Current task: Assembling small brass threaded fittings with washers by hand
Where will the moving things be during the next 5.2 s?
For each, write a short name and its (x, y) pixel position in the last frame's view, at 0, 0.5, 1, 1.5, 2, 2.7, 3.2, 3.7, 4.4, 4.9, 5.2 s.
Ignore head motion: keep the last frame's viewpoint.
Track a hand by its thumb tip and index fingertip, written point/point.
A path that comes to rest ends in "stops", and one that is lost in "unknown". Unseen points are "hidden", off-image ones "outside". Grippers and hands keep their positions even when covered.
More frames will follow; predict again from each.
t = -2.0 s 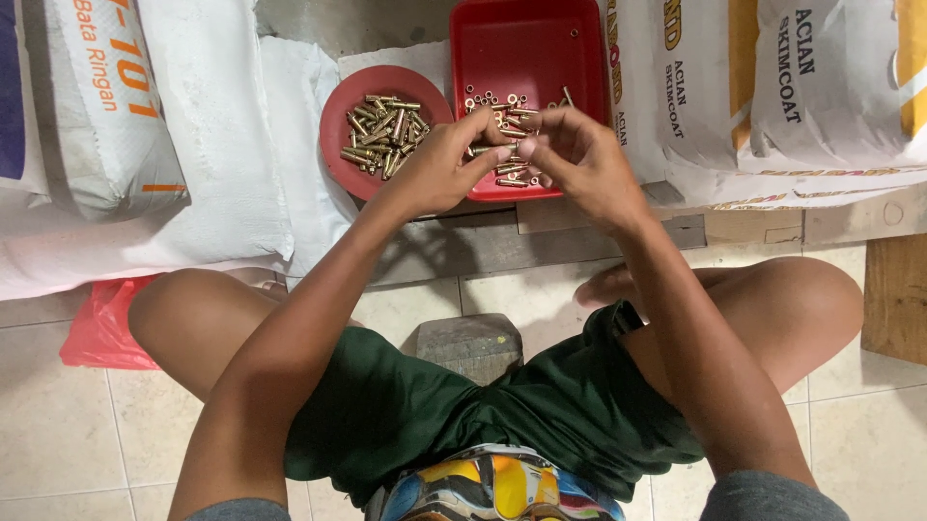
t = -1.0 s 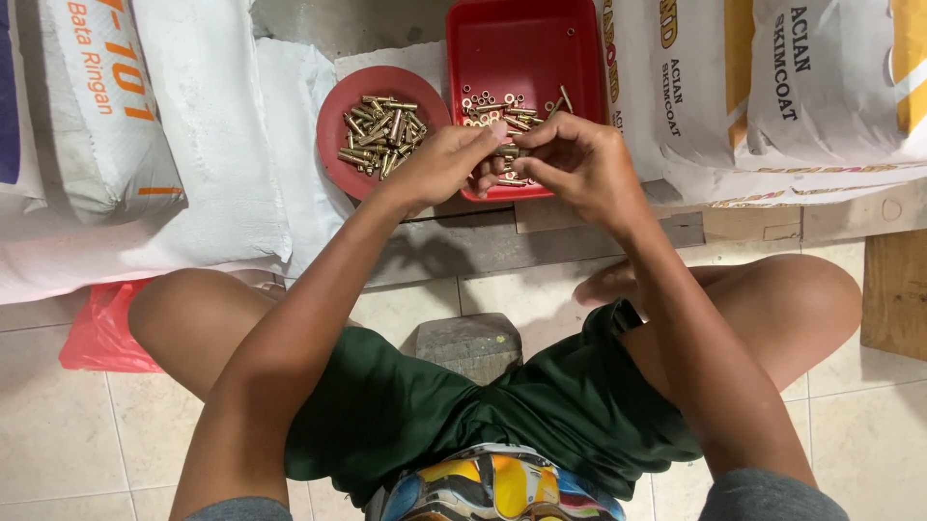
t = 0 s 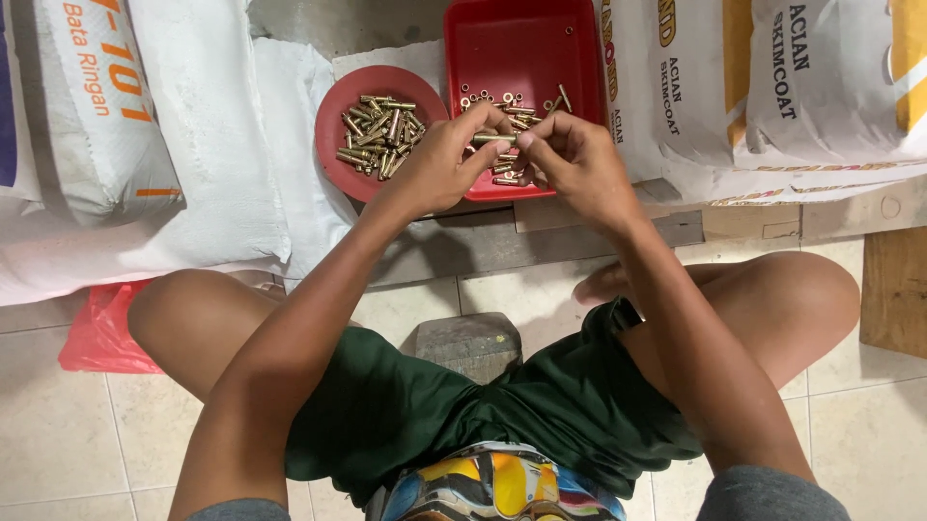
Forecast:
brass threaded fitting: (497, 139) (497, 139) (497, 138) (512, 142) (505, 140) (504, 139) (504, 143) (501, 134) (520, 143) stops
left hand: (505, 143)/(510, 132) (506, 145)/(510, 131) (503, 142)/(509, 129) (500, 142)/(509, 151) (511, 148)/(513, 135) (509, 152)/(511, 128) (505, 152)/(508, 138) (503, 144)/(499, 136) (507, 148)/(515, 166) (518, 135)/(525, 117) (519, 141)/(532, 130)
right hand: (527, 143)/(521, 144) (524, 147)/(523, 134) (519, 148)/(517, 125) (516, 151)/(516, 133) (527, 135)/(524, 147) (517, 150)/(519, 135) (520, 138)/(518, 151) (526, 144)/(529, 131) (527, 147)/(530, 117) (516, 156)/(513, 125) (513, 164)/(510, 144)

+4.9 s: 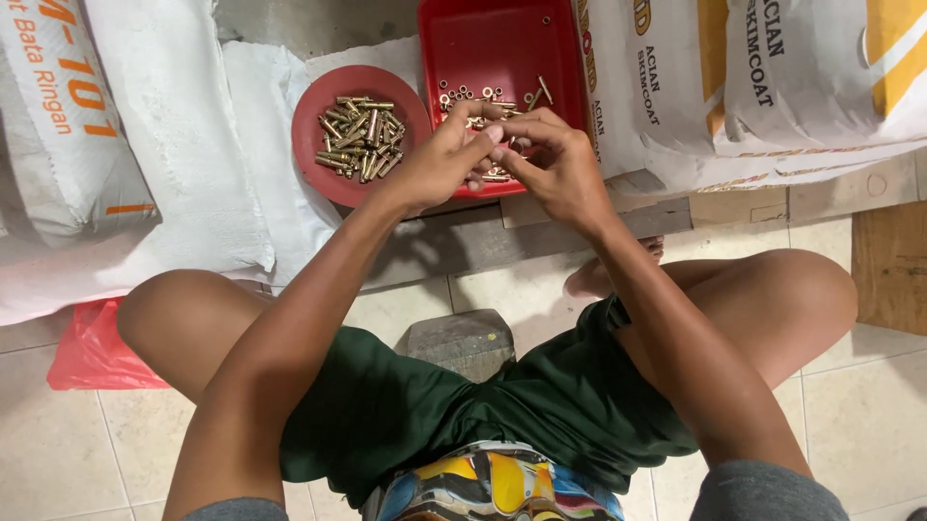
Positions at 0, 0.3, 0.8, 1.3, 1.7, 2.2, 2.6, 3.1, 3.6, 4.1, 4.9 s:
brass threaded fitting: (497, 139) (496, 137) (493, 135) (500, 131) (506, 128) (513, 124) (532, 111) hidden hidden hidden hidden
left hand: (495, 132)/(502, 113) (497, 139)/(510, 127) (497, 139)/(496, 133) (488, 130)/(488, 134) (483, 114)/(495, 125) (491, 128)/(497, 109) (508, 107)/(516, 94) (482, 83)/(469, 52) (439, 117)/(445, 108) (367, 173)/(368, 160) (372, 184)/(367, 166)
right hand: (494, 155)/(489, 123) (491, 163)/(487, 142) (505, 141)/(505, 137) (517, 127)/(509, 116) (485, 160)/(477, 141) (539, 129)/(532, 116) (558, 116)/(550, 104) (575, 93)/(579, 70) (484, 124)/(483, 113) (388, 164)/(381, 151) (392, 166)/(392, 162)

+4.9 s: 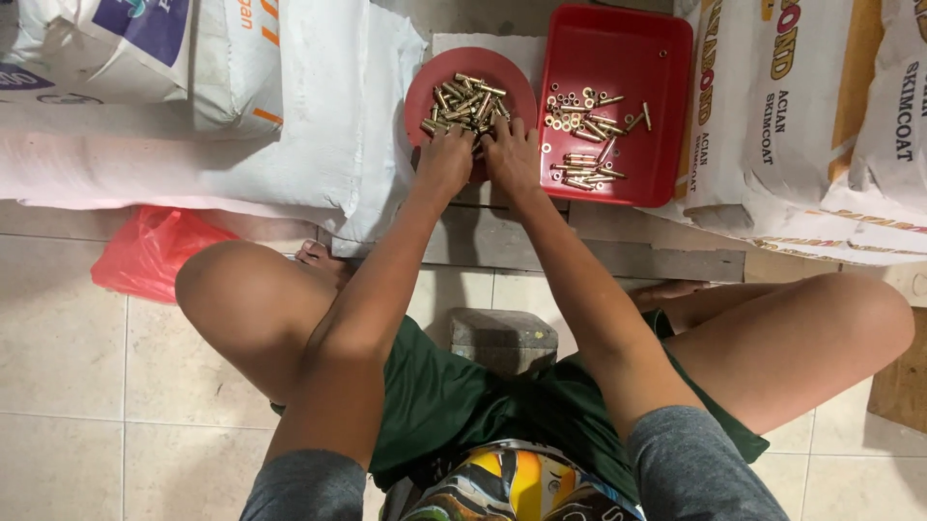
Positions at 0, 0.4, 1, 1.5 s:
brass threaded fitting: hidden (507, 128) (628, 102) (640, 111)
left hand: (466, 159)/(467, 141) (505, 134)/(506, 120) (620, 106)/(620, 102) (629, 124)/(628, 128)
right hand: (488, 147)/(488, 144) (516, 137)/(511, 129) (657, 98)/(645, 99) (657, 113)/(650, 104)

